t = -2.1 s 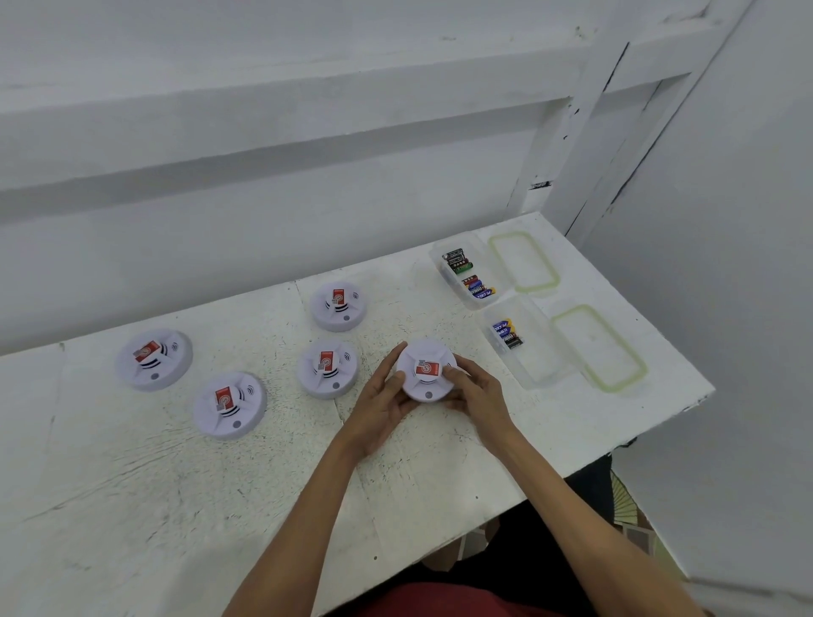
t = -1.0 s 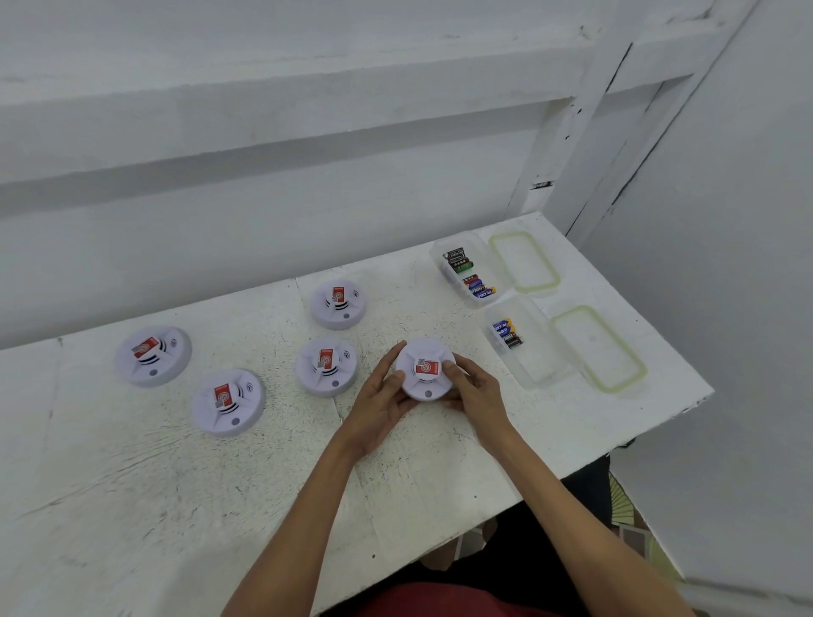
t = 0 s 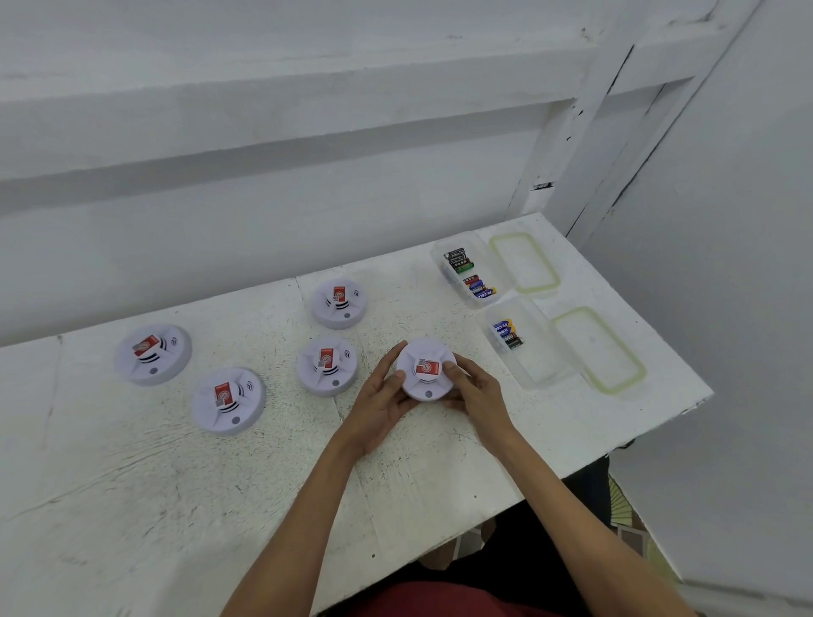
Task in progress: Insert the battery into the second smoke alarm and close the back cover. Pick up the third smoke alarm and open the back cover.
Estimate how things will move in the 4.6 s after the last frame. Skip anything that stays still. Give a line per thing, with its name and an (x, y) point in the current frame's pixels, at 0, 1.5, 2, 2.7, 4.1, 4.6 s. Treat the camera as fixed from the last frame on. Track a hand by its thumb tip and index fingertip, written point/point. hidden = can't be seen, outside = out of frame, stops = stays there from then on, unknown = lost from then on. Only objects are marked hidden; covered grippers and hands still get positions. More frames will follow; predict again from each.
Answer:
white round smoke alarm: (427, 370) (242, 317) stops
white round smoke alarm: (339, 303) (339, 303) (339, 303) (339, 303) (403, 307) (407, 352)
white plastic back cover: hidden hidden hidden hidden (407, 307) (409, 348)
left hand: (402, 375)/(407, 350) (220, 322)/(219, 312) (222, 338)/(231, 335) (295, 305)/(301, 283) (394, 290)/(409, 305) (383, 327)/(420, 338)
right hand: (445, 365)/(443, 356) (258, 310)/(267, 325) (263, 314)/(271, 325) (357, 294)/(359, 282) (424, 310)/(420, 277) (415, 380)/(409, 332)

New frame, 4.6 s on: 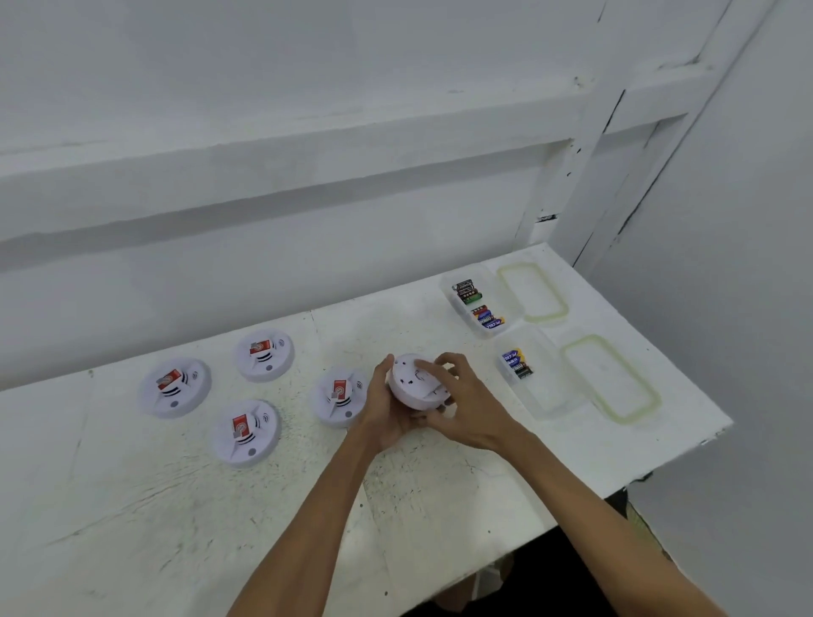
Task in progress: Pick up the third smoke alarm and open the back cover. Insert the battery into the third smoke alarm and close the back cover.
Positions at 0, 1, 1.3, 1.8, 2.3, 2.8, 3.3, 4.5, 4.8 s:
white plastic back cover: (419, 379) (419, 380) (409, 380) (404, 391) (404, 395) (400, 401) (399, 401) (455, 389) (455, 389)
black AA battery: hidden hidden hidden hidden hidden hidden hidden (400, 375) (422, 372)
left hand: (394, 358)/(431, 369) (395, 368)/(427, 366) (391, 368)/(426, 369) (396, 368)/(429, 374) (392, 368)/(428, 374) (395, 368)/(429, 379) (392, 374)/(428, 383) (386, 375)/(421, 372) (402, 365)/(425, 378)
right hand: (425, 411)/(420, 364) (414, 411)/(431, 371) (410, 410)/(424, 371) (406, 420)/(422, 370) (402, 403)/(424, 368) (402, 407)/(428, 376) (402, 397)/(422, 378) (437, 371)/(445, 351) (435, 370)/(432, 354)

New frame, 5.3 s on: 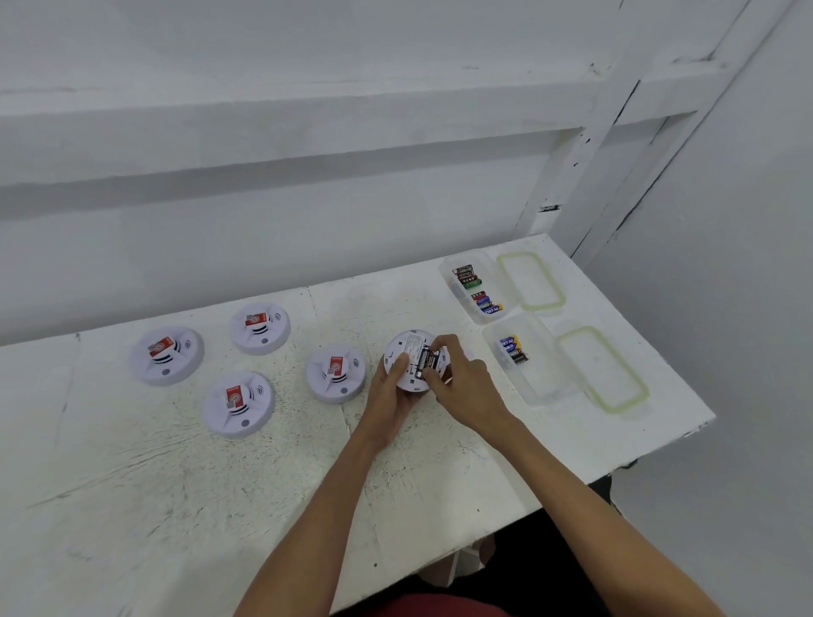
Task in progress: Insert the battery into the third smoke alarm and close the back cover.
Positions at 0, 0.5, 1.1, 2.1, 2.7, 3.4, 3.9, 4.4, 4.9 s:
white round smoke alarm: (415, 361) (422, 375) (419, 377) (441, 372) (438, 375) (439, 377) (439, 373) (434, 369) (419, 347)
black AA battery: (433, 360) (438, 371) (439, 375) (521, 363) stops
black AA battery: (423, 361) (429, 373) (430, 376) (448, 367) (446, 376) (449, 371) (508, 342) (530, 370) (531, 374)
left hand: (407, 360)/(411, 352) (417, 376)/(416, 353) (420, 370)/(418, 353) (438, 366)/(437, 348) (438, 366)/(439, 350) (435, 367)/(441, 352) (438, 364)/(436, 351) (434, 360)/(434, 347) (419, 344)/(420, 329)
right hand: (427, 369)/(435, 350) (438, 377)/(438, 361) (436, 359)/(446, 357) (540, 357)/(535, 368) (453, 388)/(450, 373) (454, 389)/(439, 376) (512, 337)/(510, 330) (534, 367)/(544, 384) (501, 297)/(495, 295)

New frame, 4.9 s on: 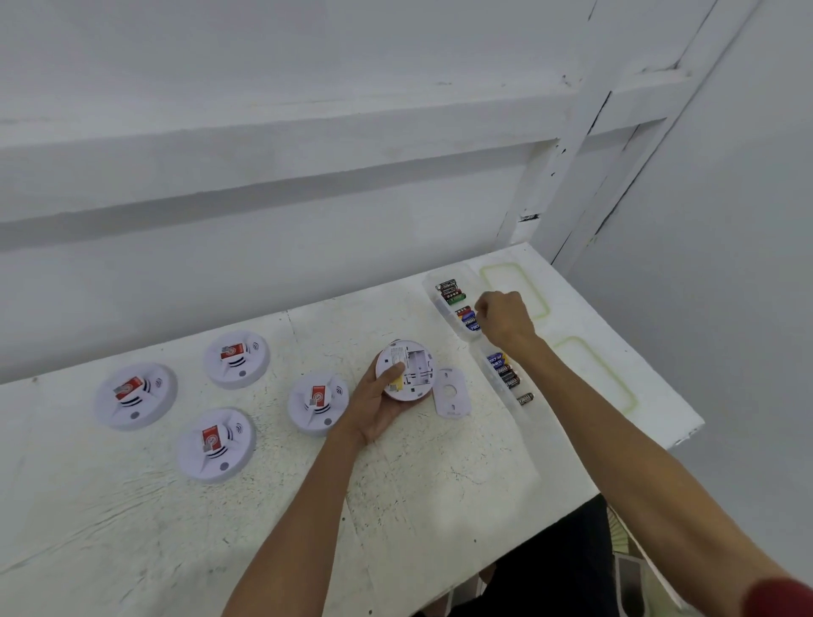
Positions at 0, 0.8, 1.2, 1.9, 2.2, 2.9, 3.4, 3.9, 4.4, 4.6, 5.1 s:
dark AA battery: hidden (470, 309) (457, 311) (427, 346) (425, 352) (424, 375) (422, 370) stops
dark AA battery: hidden hidden hidden hidden hidden hidden hidden hidden (445, 287) (454, 278) (415, 355)
right hand: (486, 313)/(479, 311) (469, 313)/(472, 310) (455, 313)/(459, 303) (422, 351)/(427, 339) (421, 348)/(429, 335) (405, 390)/(421, 353) (465, 309)/(461, 320) (444, 292)/(451, 288) (447, 292)/(451, 293) (462, 282)/(456, 263) (415, 356)/(417, 347)

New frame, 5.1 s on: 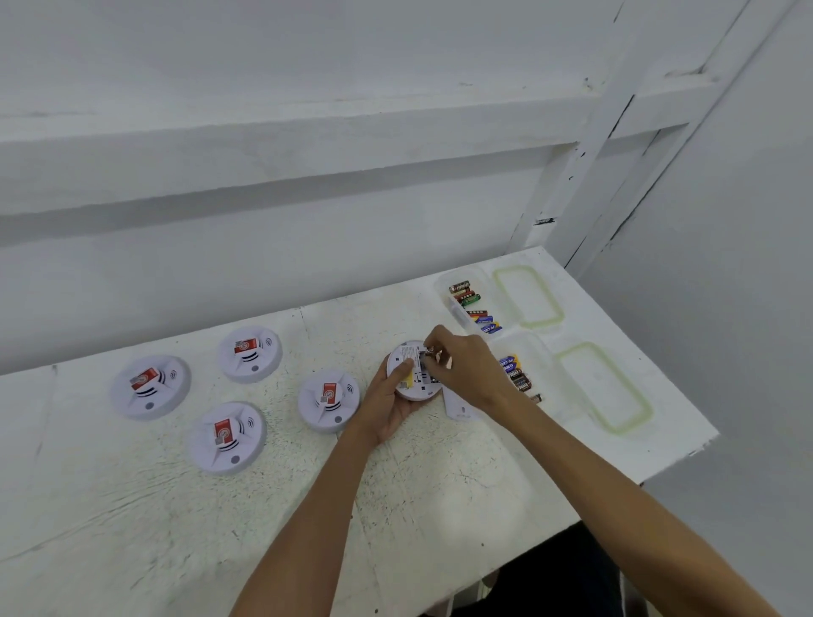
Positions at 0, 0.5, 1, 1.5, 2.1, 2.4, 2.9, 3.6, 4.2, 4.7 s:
white plastic back cover: (457, 405) (457, 405) (457, 405) (457, 405) (457, 391) (458, 378) (417, 368) (419, 367) (418, 366) (429, 370)
dark AA battery: (428, 356) (425, 366) (424, 370) (422, 372) (420, 369) (414, 366) hidden hidden hidden hidden
left hand: (410, 364)/(412, 350) (410, 364)/(412, 352) (411, 366)/(412, 351) (411, 368)/(409, 355) (389, 366)/(413, 357) (374, 355)/(408, 354) (381, 360)/(410, 359) (408, 365)/(418, 361) (400, 358)/(414, 357) (413, 375)/(425, 363)
right hand: (428, 357)/(430, 348) (426, 383)/(428, 365) (424, 386)/(434, 356) (459, 358)/(446, 353) (446, 405)/(475, 390) (443, 392)/(469, 393) (419, 391)/(426, 354) (417, 401)/(434, 349) (416, 395)/(437, 352) (421, 386)/(439, 353)

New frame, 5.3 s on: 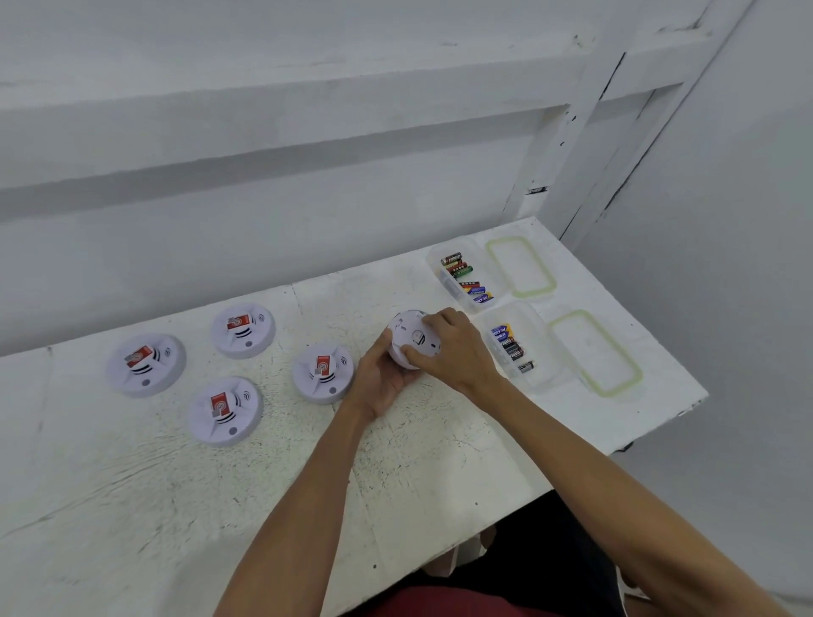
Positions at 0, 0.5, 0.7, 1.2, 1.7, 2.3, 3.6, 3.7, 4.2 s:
white round smoke alarm: (414, 340) (415, 342) (415, 342) (411, 337) (434, 321) (415, 342) (436, 339) stops
left hand: (393, 333)/(414, 334) (397, 334)/(417, 331) (397, 334)/(414, 330) (389, 325)/(409, 326) (406, 332)/(413, 327) (407, 344)/(416, 330) (434, 356)/(416, 323) (426, 353)/(414, 333) (430, 363)/(409, 329)
right hand: (406, 349)/(428, 327) (402, 351)/(434, 335) (401, 346)/(434, 332) (404, 375)/(420, 317) (448, 318)/(447, 334) (435, 331)/(445, 328) (445, 345)/(450, 324) (448, 345)/(449, 323) (452, 337)/(448, 318)

